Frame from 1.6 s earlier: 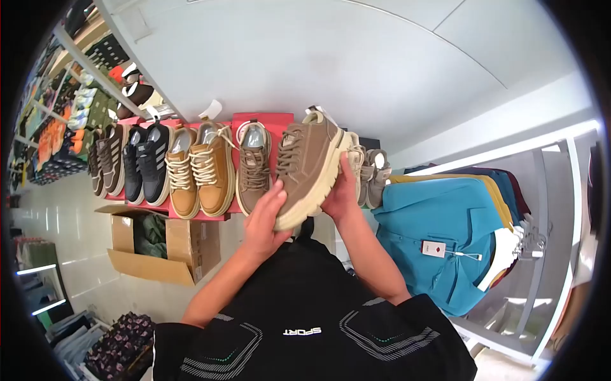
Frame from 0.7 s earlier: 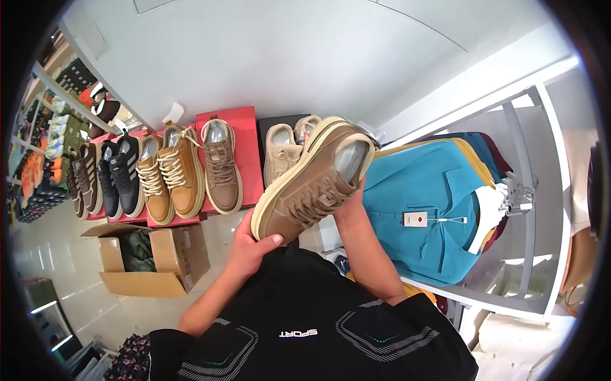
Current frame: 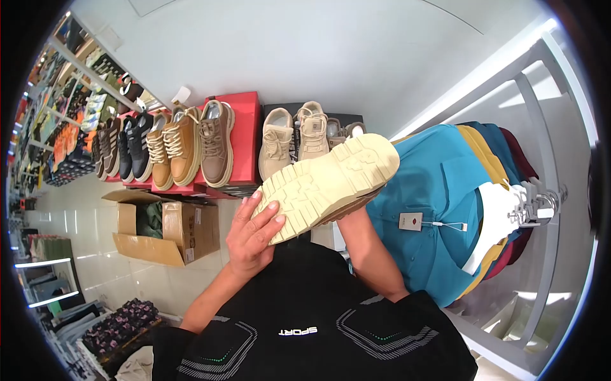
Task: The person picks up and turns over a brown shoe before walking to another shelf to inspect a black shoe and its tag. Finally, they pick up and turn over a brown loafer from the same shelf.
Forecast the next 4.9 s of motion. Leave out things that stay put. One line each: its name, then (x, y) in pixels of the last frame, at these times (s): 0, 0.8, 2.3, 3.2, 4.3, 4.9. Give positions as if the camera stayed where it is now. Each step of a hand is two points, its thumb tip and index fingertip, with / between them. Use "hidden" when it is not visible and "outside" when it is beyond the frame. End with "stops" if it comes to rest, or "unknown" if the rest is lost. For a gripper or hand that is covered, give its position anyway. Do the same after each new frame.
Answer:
brown lace-up shoe with cream sole: (327, 186) (268, 164) (249, 132) (234, 138) (238, 142) (251, 136)
brown lace-up shoe with cream sole: (216, 143) (216, 143) (216, 139) (180, 143) (209, 130) (215, 138)
left hand: (274, 229)/(284, 216) (236, 213)/(226, 186) (232, 170)/(197, 160) (155, 182)/(180, 167) (210, 159)/(186, 144) (216, 171)/(194, 158)
right hand: (356, 160)/(334, 150) (318, 146)/(285, 136) (250, 127)/(255, 121) (235, 132)/(240, 128) (242, 137)/(243, 134) (251, 134)/(264, 132)

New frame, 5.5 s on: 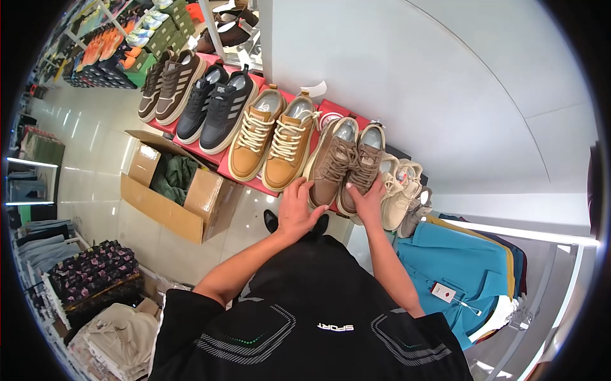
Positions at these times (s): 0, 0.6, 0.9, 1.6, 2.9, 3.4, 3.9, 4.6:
left hand: (323, 206)/(309, 182) (310, 218)/(313, 195) (324, 211)/(316, 184) (309, 245)/(300, 226) (208, 325)/(209, 328) (162, 311)/(160, 306) (160, 317)/(160, 316) (87, 241)/(88, 237)
right hand: (348, 186)/(382, 174) (343, 195)/(382, 178) (344, 203)/(383, 179) (352, 212)/(381, 181) (298, 287)/(302, 280) (251, 262)/(256, 254) (173, 230)/(179, 224) (123, 220)/(129, 214)

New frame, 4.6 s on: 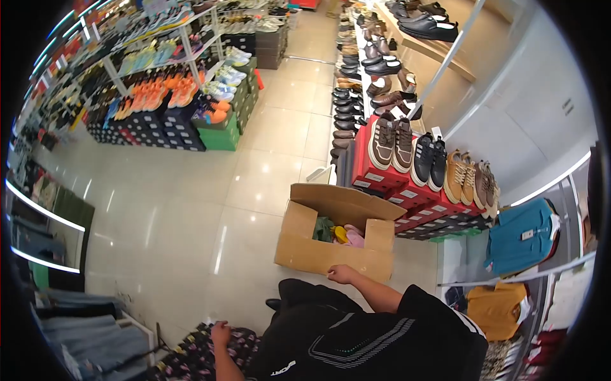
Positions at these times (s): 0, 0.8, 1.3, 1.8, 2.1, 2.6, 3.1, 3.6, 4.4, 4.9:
left hand: (227, 326)/(224, 322) (178, 261)/(177, 258) (179, 155)/(181, 154) (229, 93)/(230, 94) (230, 91)/(230, 93) (258, 69)/(258, 71) (281, 45)/(281, 46) (284, 42)/(283, 44) (327, 21)/(328, 22) (360, 15)/(361, 14)
right hand: (327, 278)/(328, 271) (264, 201)/(268, 202) (271, 176)/(274, 182) (276, 150)/(275, 157) (314, 100)/(317, 105) (315, 86)/(315, 90) (326, 66)/(326, 70) (344, 43)/(345, 46) (335, 40)/(335, 44) (336, 45)/(335, 48)

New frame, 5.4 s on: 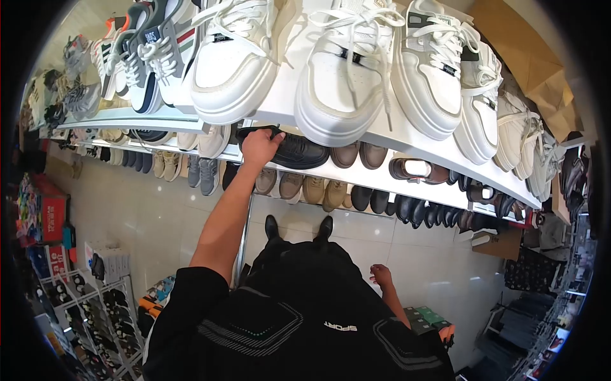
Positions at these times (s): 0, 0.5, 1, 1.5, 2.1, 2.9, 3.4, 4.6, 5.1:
black leather lace-up shoe: (288, 150) (291, 193) (306, 214) (334, 256) (352, 269) (362, 294) (362, 308) (344, 288) (342, 290)
left hand: (283, 137)/(269, 143) (274, 197)/(269, 192) (272, 234)/(285, 221) (304, 239)/(325, 233) (360, 312)/(363, 298) (359, 315)/(360, 302) (348, 314)/(350, 299) (342, 316)/(343, 311) (346, 323)/(346, 315)
right hand: (371, 267)/(371, 266) (328, 220)/(329, 208) (329, 266)/(342, 243) (351, 324)/(354, 321) (382, 312)/(386, 282) (408, 330)/(392, 288) (399, 345)/(402, 305) (376, 322)/(382, 295) (375, 321)/(387, 300)

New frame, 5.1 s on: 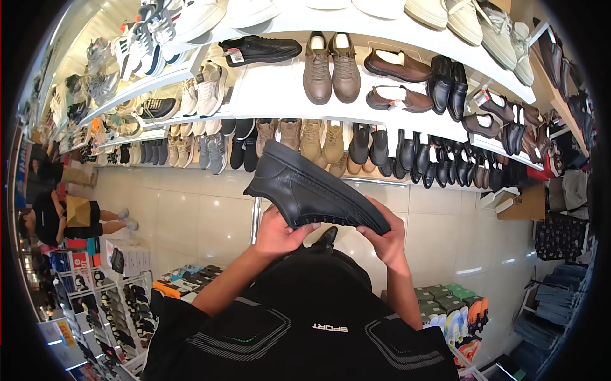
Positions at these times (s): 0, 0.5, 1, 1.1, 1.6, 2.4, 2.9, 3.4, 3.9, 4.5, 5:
black leather lace-up shoe: (313, 192) (312, 191) (291, 172) (285, 161) (261, 109) (258, 102) stops
black leather lace-up shoe with tag: (261, 50) (261, 50) (261, 50) (261, 50) hidden hidden hidden hidden (267, 92) (272, 114) (324, 146)
left hand: (317, 225)/(314, 212) (312, 220)/(306, 204) (287, 189)/(280, 176) (280, 173)/(271, 163) (254, 99)/(239, 104) (233, 63)/(226, 61) (233, 50)/(232, 54) (221, 60)/(225, 62) (233, 92)/(238, 79) (265, 110)/(275, 108) (286, 119)/(285, 119)
right hand: (356, 229)/(366, 198) (348, 228)/(357, 188) (324, 188)/(328, 164) (316, 173)/(322, 153) (318, 145)/(324, 141) (330, 146)/(330, 145) (322, 156)/(323, 155) (316, 146)/(317, 145) (313, 103)/(314, 101) (275, 156)/(272, 113) (334, 189)/(361, 166)

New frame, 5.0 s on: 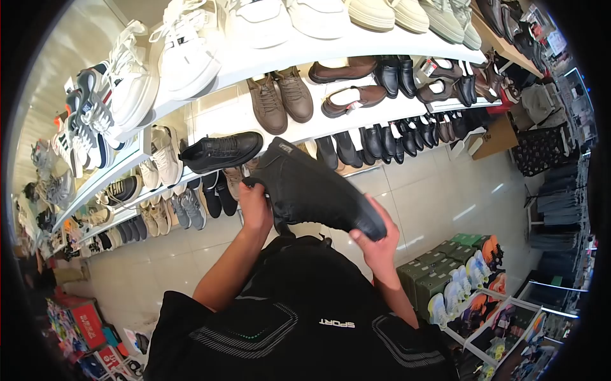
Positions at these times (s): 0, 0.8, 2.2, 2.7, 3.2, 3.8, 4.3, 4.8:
black leather lace-up shoe with tag: (315, 192) (378, 238) (402, 271) (400, 271) (367, 255) (324, 229) (290, 201) (284, 192)
left hand: (262, 172)/(260, 170) (320, 244)/(329, 235) (358, 272)/(369, 256) (351, 272)/(367, 260) (325, 266)/(333, 250) (258, 213)/(255, 204) (209, 121)/(206, 99) (200, 104)/(196, 94)
right hand: (344, 233)/(359, 201) (408, 225)/(398, 213) (433, 278)/(427, 216) (430, 270)/(420, 218) (401, 243)/(397, 225) (380, 218)/(373, 210) (366, 212)/(358, 204) (355, 210)/(350, 203)

